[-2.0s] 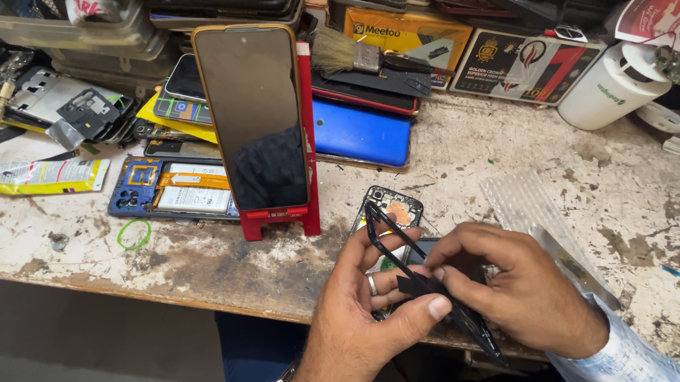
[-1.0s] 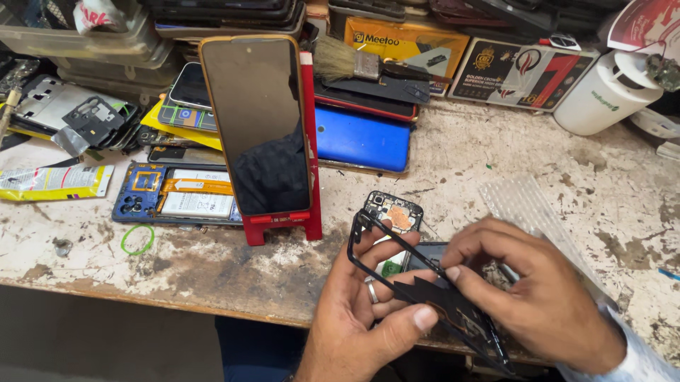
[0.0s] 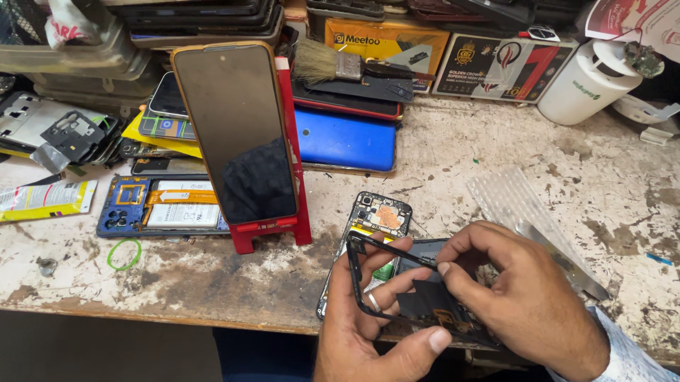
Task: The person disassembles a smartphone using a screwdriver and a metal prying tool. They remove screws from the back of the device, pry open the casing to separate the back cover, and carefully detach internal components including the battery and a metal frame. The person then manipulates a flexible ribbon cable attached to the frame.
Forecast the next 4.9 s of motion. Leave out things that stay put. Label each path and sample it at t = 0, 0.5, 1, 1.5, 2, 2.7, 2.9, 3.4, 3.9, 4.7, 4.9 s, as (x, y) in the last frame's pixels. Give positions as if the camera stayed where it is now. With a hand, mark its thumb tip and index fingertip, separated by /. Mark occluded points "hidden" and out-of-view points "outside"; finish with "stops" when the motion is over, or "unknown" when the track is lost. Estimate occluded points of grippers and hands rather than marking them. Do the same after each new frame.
black phone frame: (421, 291) (424, 296) (417, 291) (444, 296) (438, 295) (419, 281) (416, 280) (409, 280) (423, 284) (435, 286) (436, 283)
left hand: (438, 333)/(380, 241) (425, 322)/(377, 232) (405, 281)/(419, 240) (443, 298)/(435, 247) (428, 278)/(431, 243) (393, 251)/(410, 229) (395, 254)/(401, 222) (401, 270)/(393, 217) (416, 274)/(402, 220) (430, 289)/(410, 223) (432, 290)/(409, 227)
right hand: (446, 271)/(448, 265) (467, 267)/(464, 256) (490, 296)/(469, 285) (461, 317)/(437, 269) (463, 310)/(470, 287) (481, 332)/(444, 303) (481, 321)/(444, 294) (530, 262)/(532, 248) (508, 302)/(513, 292) (546, 262)/(566, 250) (560, 258)/(568, 245)

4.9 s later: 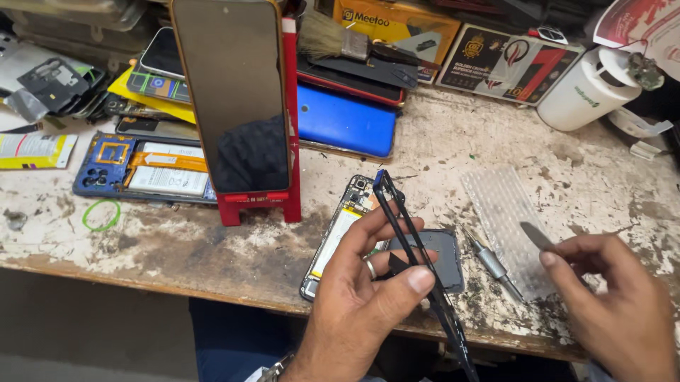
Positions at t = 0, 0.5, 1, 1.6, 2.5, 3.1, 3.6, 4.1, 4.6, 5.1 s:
black phone frame: (423, 271) (433, 274) (441, 278) (432, 275) (431, 279) (431, 280) (433, 279) (433, 278) (429, 279) (427, 279)
flat metal prying tool: (550, 248) (469, 283) (466, 290) (472, 278) (468, 278) (475, 278) (470, 276) (468, 272) (464, 267) (466, 273)
left hand: (420, 276)/(400, 213) (436, 286)/(405, 215) (456, 302)/(408, 216) (431, 283)/(401, 218) (434, 285)/(408, 218) (435, 287)/(408, 215) (433, 287)/(408, 217) (434, 287)/(414, 219) (429, 283)/(411, 219) (426, 283)/(408, 215)
right hand: (543, 254)/(551, 243) (485, 311)/(477, 265) (481, 330)/(466, 276) (488, 316)/(477, 264) (480, 307)/(472, 260) (494, 303)/(483, 259) (483, 301)/(476, 256) (478, 293)/(474, 251) (480, 291)/(471, 253) (483, 295)/(473, 255)

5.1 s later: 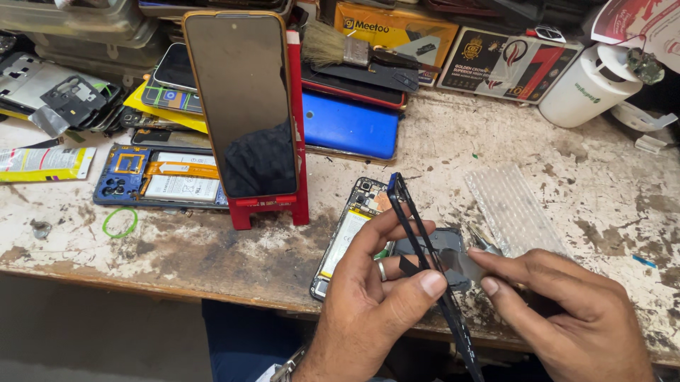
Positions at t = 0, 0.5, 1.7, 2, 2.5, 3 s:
left hand: (433, 279)/(415, 215) (428, 277)/(413, 214) (421, 268)/(400, 207) (427, 275)/(408, 210) (429, 278)/(408, 211) (430, 282)/(409, 212)

